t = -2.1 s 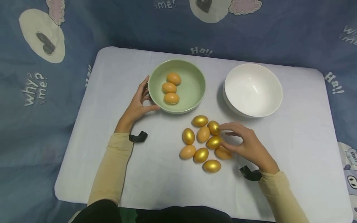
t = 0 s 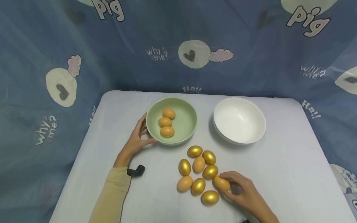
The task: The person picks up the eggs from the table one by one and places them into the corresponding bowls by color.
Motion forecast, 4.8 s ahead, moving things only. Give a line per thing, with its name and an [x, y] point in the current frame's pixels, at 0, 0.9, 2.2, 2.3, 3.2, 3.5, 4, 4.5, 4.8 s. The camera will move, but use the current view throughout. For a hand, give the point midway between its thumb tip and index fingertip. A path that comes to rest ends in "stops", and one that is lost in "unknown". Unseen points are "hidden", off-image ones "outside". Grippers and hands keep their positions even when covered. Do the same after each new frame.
brown egg: [221, 184] [224, 180] [212, 145] [210, 141] [188, 112] [182, 108] [176, 105] [172, 106] [171, 108]
right hand: [214, 184] [216, 180] [204, 146] [203, 142] [180, 111] [173, 108] [168, 104] [165, 106] [164, 109]

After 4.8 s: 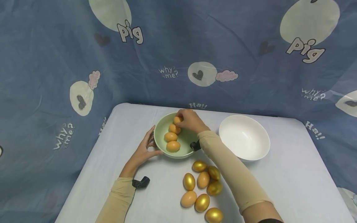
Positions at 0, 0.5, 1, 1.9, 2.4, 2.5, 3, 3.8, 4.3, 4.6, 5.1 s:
right hand: [171, 121] [171, 124] [174, 123] [183, 125] [199, 152] [202, 160] [208, 192] [197, 181] [195, 181] [196, 181] [198, 177]

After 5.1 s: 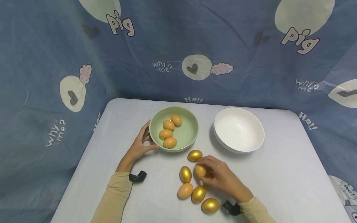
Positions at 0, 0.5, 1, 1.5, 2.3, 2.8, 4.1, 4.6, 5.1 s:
brown egg: [200, 171] [200, 156] [194, 137] [184, 124] [180, 119] [179, 122] [180, 125] stops
right hand: [193, 171] [193, 157] [186, 138] [177, 125] [173, 119] [175, 123] [172, 138] [175, 173] [176, 195]

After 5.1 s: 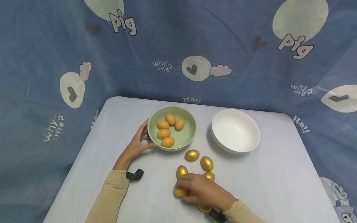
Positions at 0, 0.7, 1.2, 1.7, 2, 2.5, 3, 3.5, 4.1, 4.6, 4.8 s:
brown egg: [180, 191] [179, 195] [179, 194] [183, 180] [186, 170] [186, 145] [181, 130] [175, 122] [172, 124] [171, 127] [171, 128]
right hand: [174, 194] [175, 194] [174, 194] [178, 181] [180, 172] [180, 147] [175, 131] [169, 123] [166, 124] [166, 127] [166, 127]

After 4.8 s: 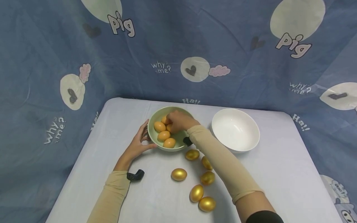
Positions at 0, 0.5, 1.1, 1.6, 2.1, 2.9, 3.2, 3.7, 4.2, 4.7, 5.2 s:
shiny golden egg: [178, 174] [178, 174] [178, 174] [178, 174] [178, 174] [178, 174] [178, 174] [178, 174] [179, 176] [179, 174] [189, 165]
left hand: [148, 132] [149, 132] [149, 132] [149, 132] [149, 132] [148, 132] [147, 132] [171, 171] [179, 176] [180, 173] [189, 165]
right hand: [166, 127] [167, 125] [184, 141] [199, 159] [202, 164] [204, 164] [210, 162] [255, 133] [249, 135] stops

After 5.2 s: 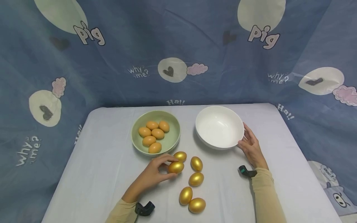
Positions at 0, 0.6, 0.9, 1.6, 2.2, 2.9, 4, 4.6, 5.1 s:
shiny golden egg: [176, 167] [193, 149] [203, 142] [223, 126] [232, 125] [237, 126] [226, 131] stops
left hand: [173, 168] [190, 150] [198, 142] [217, 127] [225, 125] [227, 126] [221, 126] [207, 136] [188, 169]

